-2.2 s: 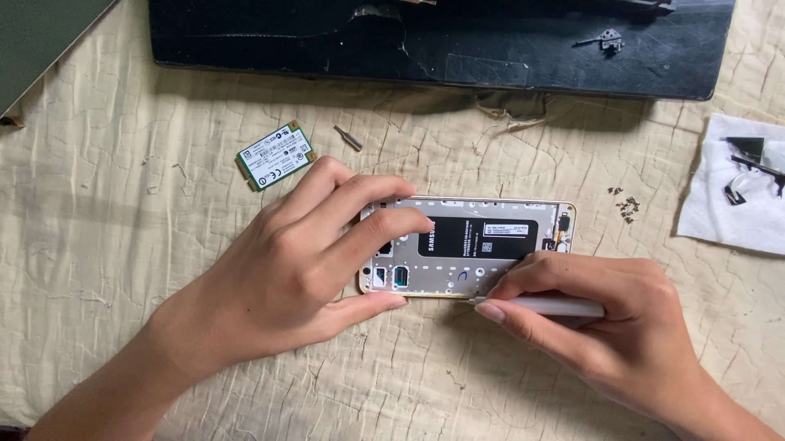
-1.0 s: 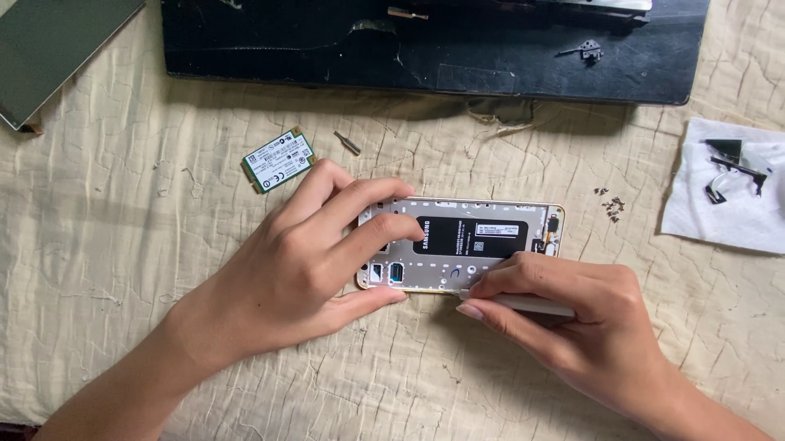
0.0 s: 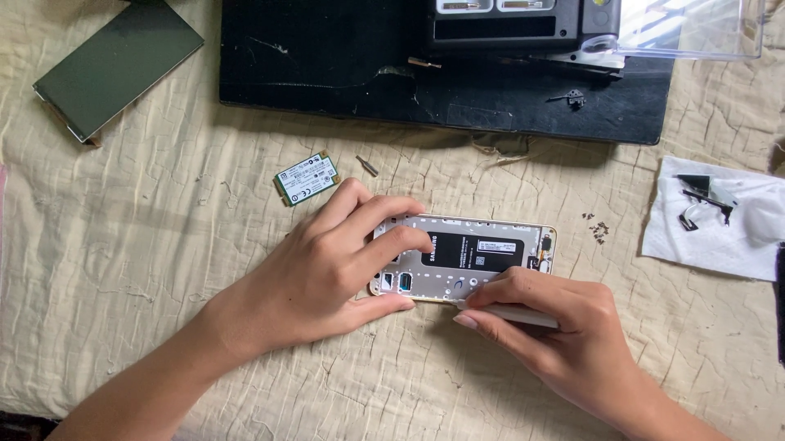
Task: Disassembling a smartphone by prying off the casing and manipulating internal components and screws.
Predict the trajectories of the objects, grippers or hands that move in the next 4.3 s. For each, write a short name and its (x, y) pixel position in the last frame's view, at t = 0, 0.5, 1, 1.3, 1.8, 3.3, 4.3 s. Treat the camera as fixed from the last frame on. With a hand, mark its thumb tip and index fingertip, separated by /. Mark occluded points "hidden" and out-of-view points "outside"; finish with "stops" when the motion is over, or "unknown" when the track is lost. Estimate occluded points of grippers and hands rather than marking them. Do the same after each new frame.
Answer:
white screwdriver handle: (515, 315) (500, 321) (514, 314) (515, 315) (514, 316) (480, 330) (488, 331)
metal screwdriver bit: (454, 305) (434, 307) (455, 305) (454, 306) (455, 306) hidden hidden
left hand: (408, 306)/(418, 241) (414, 308)/(422, 237) (394, 319)/(423, 232) (395, 319)/(423, 232) (394, 318)/(424, 229) (417, 287)/(393, 319) (422, 318)/(413, 323)
right hand: (466, 325)/(475, 309) (453, 338)/(449, 314) (467, 321)/(471, 308) (467, 322)/(471, 309) (468, 325)/(470, 310) (455, 340)/(456, 314) (473, 349)/(466, 314)

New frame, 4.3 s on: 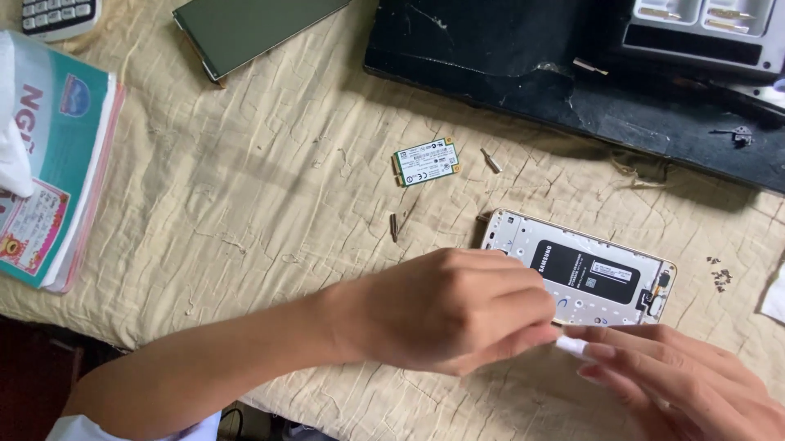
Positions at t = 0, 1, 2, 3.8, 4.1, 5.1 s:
white screwdriver handle: (607, 360) (639, 302) (727, 376) hidden outside hidden
metal screwdriver bit: hidden (472, 182) (475, 210) (770, 258) stops
left hand: (553, 333)/(531, 335) (476, 188)/(467, 179) (467, 179)/(473, 198) (458, 204)/(517, 194) (478, 209)/(498, 205) (506, 193)/(504, 195)
right hand: (579, 375)/(587, 337) (624, 306)/(628, 284) (762, 358)/(704, 349) unknown

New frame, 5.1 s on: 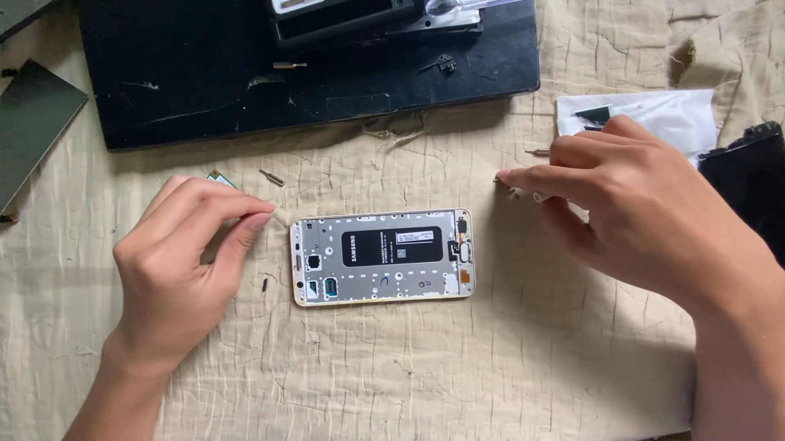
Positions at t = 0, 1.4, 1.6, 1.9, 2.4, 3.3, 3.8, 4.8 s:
white screwdriver handle: hidden (583, 202) (571, 185) (584, 182) (560, 182) (533, 164) (539, 157) (426, 314)
left hand: (267, 208)/(263, 212) (272, 215)/(266, 216) (271, 216)/(265, 219) (273, 218)/(266, 218) (270, 219)/(261, 217) (268, 219)/(261, 222) (267, 221)/(262, 223) (318, 298)/(314, 286)
right hand: (547, 195)/(505, 185) (571, 192)/(548, 189) (555, 181)/(542, 176) (566, 192)/(552, 179) (550, 190)/(533, 168) (536, 168)/(549, 134) (543, 166)/(564, 125) (402, 325)/(377, 285)

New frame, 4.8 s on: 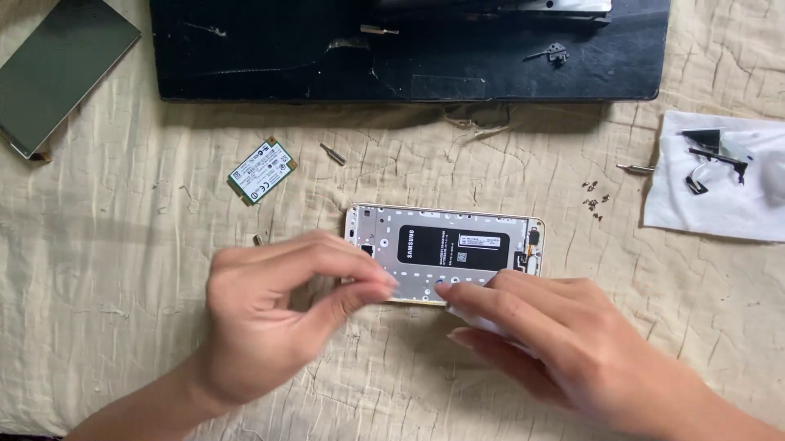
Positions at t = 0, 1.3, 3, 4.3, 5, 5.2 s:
white screwdriver handle: (497, 326) (608, 245) (664, 185) (592, 217) (653, 239) (662, 229)
left hand: (387, 294)/(383, 280) (414, 316)/(414, 293) (357, 270)/(370, 258) (360, 275)/(368, 258) (367, 286)/(378, 273) (365, 283)/(380, 275)
right hand: (464, 333)/(446, 287) (603, 261)/(608, 228) (673, 184)/(688, 170) (564, 232)/(577, 210) (623, 255)/(627, 234) (626, 245)/(636, 224)

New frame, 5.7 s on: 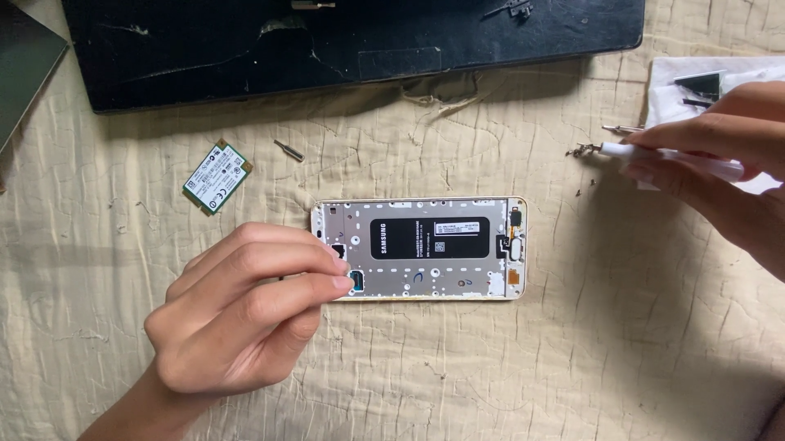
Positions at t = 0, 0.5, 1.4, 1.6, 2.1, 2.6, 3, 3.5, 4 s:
white screwdriver handle: (672, 159) (660, 168) (672, 187) (680, 184) (683, 163) (692, 168) (689, 192) (691, 159) (699, 143)
bunch of tiny screws: (581, 151) (578, 160) (584, 187) (589, 182) (596, 165) (617, 160) (619, 178) (612, 154) (609, 147)
left hand: (321, 286)/(341, 278) (323, 273)/(346, 274) (327, 285)/(347, 276) (329, 280)/(346, 275) (327, 272)/(346, 273) (326, 269)/(348, 267) (329, 260)/(345, 260) (331, 266)/(349, 260) (327, 255)/(355, 261)
right hand: (636, 166)/(630, 144) (621, 182)/(618, 153) (637, 199)/(622, 168) (650, 195)/(629, 161) (650, 184)/(640, 145) (676, 173)/(644, 141) (682, 193)/(642, 170) (661, 162)/(651, 147) (645, 156)/(652, 139)

